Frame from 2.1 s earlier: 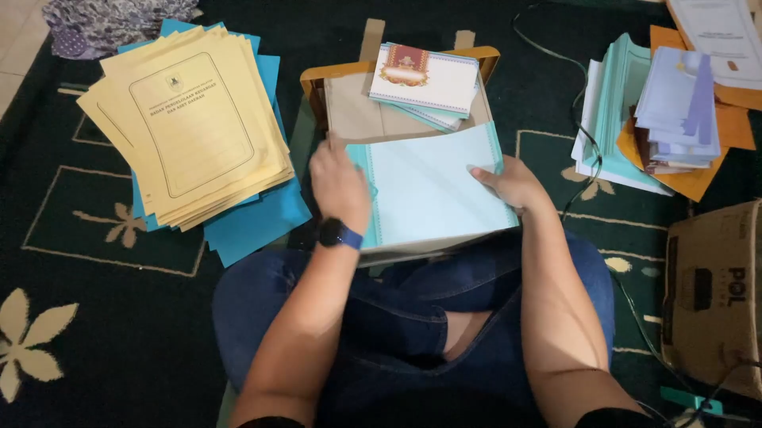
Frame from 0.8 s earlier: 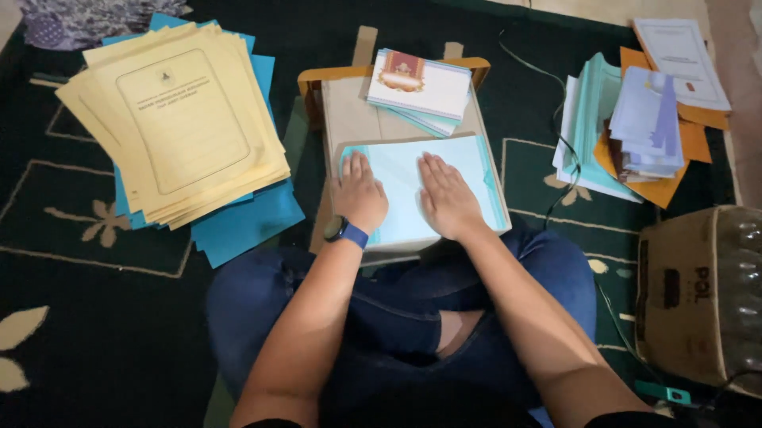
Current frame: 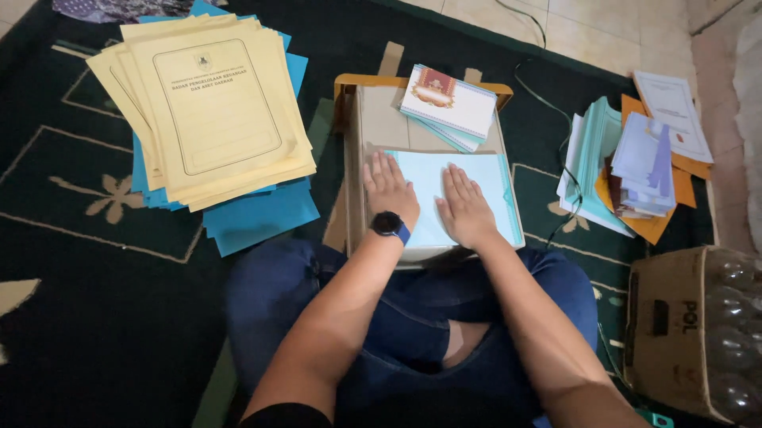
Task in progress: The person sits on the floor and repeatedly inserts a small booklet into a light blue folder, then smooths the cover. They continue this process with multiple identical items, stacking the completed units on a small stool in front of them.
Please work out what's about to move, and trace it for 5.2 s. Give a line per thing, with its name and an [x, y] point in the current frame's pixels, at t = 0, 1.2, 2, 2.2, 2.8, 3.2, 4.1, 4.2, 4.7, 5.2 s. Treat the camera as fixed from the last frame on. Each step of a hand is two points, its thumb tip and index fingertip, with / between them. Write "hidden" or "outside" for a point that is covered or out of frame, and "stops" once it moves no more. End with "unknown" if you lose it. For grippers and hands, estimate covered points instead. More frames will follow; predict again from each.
folded invitation card with light blue inside: [449, 102] [450, 92] [481, 128] [487, 140] [458, 141] [475, 148] [500, 157] [495, 160] [467, 173] [473, 149]
left hand: [409, 181]/[391, 158] [420, 184]/[403, 158] [416, 174]/[408, 162] [422, 168]/[415, 157] [426, 161]/[432, 149] [445, 157]/[446, 144] [449, 171]/[450, 167] [454, 164]/[452, 155] [458, 180]/[462, 171] [410, 161]/[408, 145]
right hand: [439, 198]/[447, 173] [446, 124]/[459, 126] [524, 111]/[525, 98] [514, 133]/[508, 125] [487, 145]/[484, 143] [499, 158]/[495, 145] [524, 168]/[523, 150] [517, 171]/[524, 152] [470, 180]/[475, 153] [504, 177]/[502, 178]

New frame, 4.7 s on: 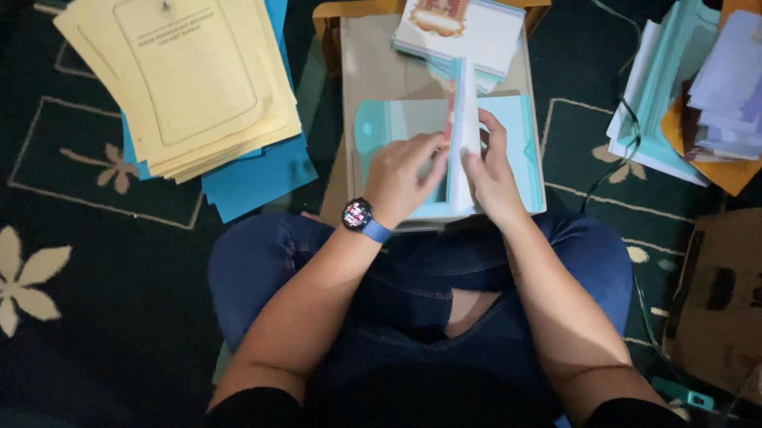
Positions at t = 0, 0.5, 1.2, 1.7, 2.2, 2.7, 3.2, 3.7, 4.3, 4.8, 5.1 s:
folded invitation card with light blue inside: [462, 137] [472, 103] [472, 124] [459, 148] [460, 150] [459, 151] [453, 152] [434, 162] stops
left hand: [445, 149]/[449, 139] [389, 129]/[387, 107] [386, 140]/[384, 134] [383, 153]/[377, 150] [383, 156]/[374, 147] [385, 158]/[374, 148] [380, 156]/[368, 139] [406, 157]/[402, 136] [431, 158]/[397, 121] stops
right hand: [467, 144]/[478, 106] [518, 134]/[517, 134] [552, 153]/[557, 140] [531, 163]/[541, 146] [532, 168]/[540, 152] [533, 171]/[538, 156] [456, 166]/[461, 124] [449, 160]/[451, 123] [442, 149]/[445, 114] [474, 143]/[510, 110] [451, 159]/[449, 122]

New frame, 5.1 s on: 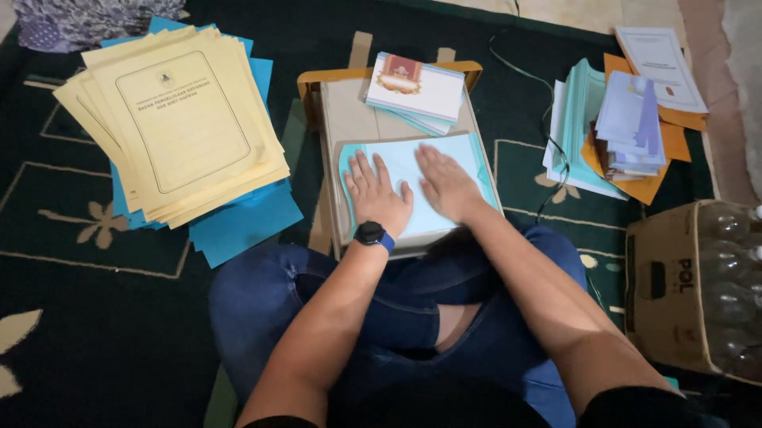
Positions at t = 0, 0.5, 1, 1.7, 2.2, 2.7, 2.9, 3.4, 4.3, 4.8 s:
folded invitation card with light blue inside: [416, 87] [416, 87] [416, 87] [422, 78] [422, 77] [417, 74] [435, 32] [422, 142] [435, 140] [424, 175]
left hand: [405, 184]/[375, 156] [406, 182]/[376, 154] [409, 177]/[378, 148] [413, 176]/[382, 148] [413, 176]/[382, 148] [414, 174]/[382, 146] [411, 174]/[378, 145] [407, 163]/[405, 152] [372, 152]/[364, 166] [366, 182]/[353, 188]
right hand: [423, 182]/[418, 152] [430, 191]/[430, 163] [418, 108]/[423, 77] [429, 115]/[431, 92] [432, 113]/[435, 89] [440, 88]/[439, 87] [470, 56]/[468, 54] [442, 160]/[452, 147] [500, 151]/[505, 149] [483, 177]/[491, 169]

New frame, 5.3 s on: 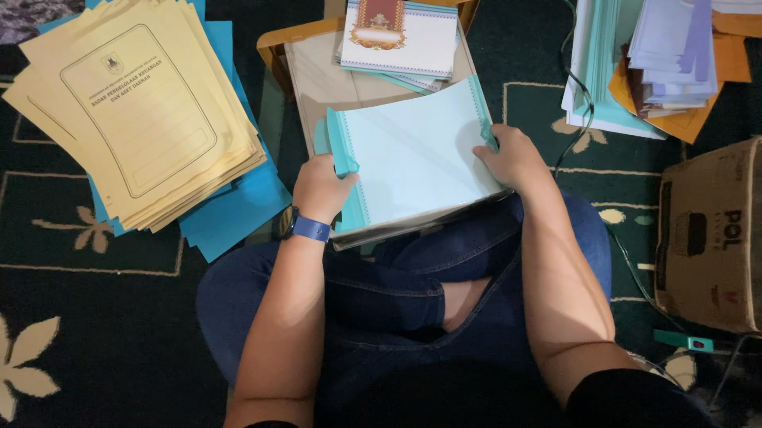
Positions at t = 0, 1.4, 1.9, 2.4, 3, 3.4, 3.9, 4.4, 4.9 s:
folded invitation card with light blue inside: [414, 155] [401, 172] stops
folded invitation card with light blue inside: [399, 38] [399, 38] [399, 38] [399, 38] [399, 38] [399, 38] [405, 40] [405, 39] [442, 73]
left hand: [352, 172]/[338, 177] [401, 160]/[358, 131] [397, 161]/[359, 131] [392, 159]/[357, 131] [373, 155]/[349, 130] [376, 152]/[349, 127] [382, 149]/[354, 124] [382, 149]/[354, 122] [374, 129]/[366, 119]
right hand: [480, 150]/[494, 133] [412, 163]/[405, 128] [407, 170]/[408, 135] [434, 146]/[468, 113] [412, 176]/[409, 140] [406, 81]/[405, 42] [405, 86]/[412, 47] [410, 63]/[416, 61] [468, 88]/[468, 91]

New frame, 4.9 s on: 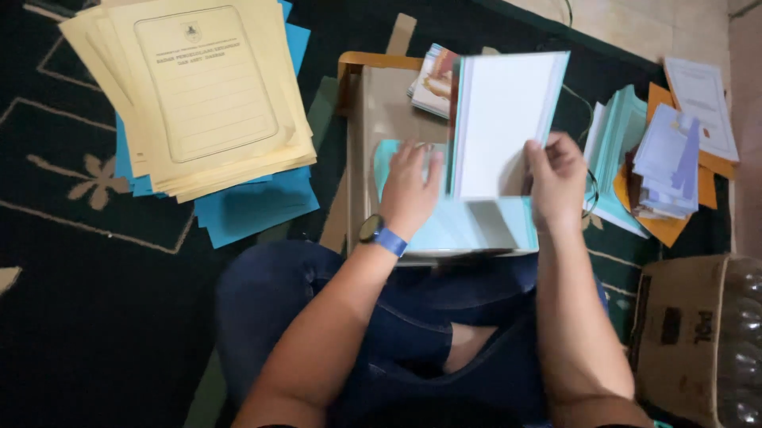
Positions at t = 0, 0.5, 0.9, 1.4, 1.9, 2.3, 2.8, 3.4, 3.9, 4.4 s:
folded invitation card with light blue inside: [506, 125] [477, 163] [468, 153] [472, 177] [462, 191] [465, 195] [456, 199] stops
left hand: [440, 158]/[431, 148] [459, 177]/[458, 176] [414, 142]/[400, 127] [403, 178]/[387, 185] [395, 191]/[376, 191] [397, 195]/[376, 190] [387, 194]/[368, 152] [428, 185]/[407, 151] stops
right hand: [533, 143]/[532, 146] [494, 179]/[484, 178] [497, 189]/[491, 187] [529, 195]/[539, 193] [516, 209]/[531, 199] [475, 207]/[497, 155] [459, 197]/[462, 166] [452, 188]/[455, 157] [443, 188]/[449, 157] [483, 197]/[509, 172]

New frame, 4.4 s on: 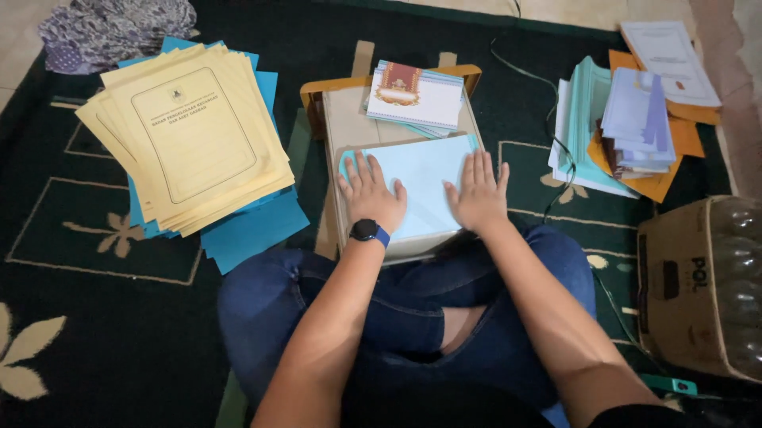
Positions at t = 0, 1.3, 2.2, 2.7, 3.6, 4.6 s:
folded invitation card with light blue inside: [414, 96] [416, 86] [415, 94] [416, 143] [425, 153] [410, 184]
left hand: [397, 182]/[370, 157] [403, 185]/[378, 157] [408, 185]/[381, 159] [389, 164]/[382, 137] [380, 159]/[357, 156] [353, 188]/[346, 190]
right hand: [448, 182]/[471, 157] [427, 121]/[435, 110] [435, 115]/[439, 114] [454, 170]/[464, 152] [466, 166]/[474, 164] [461, 181]/[475, 171]

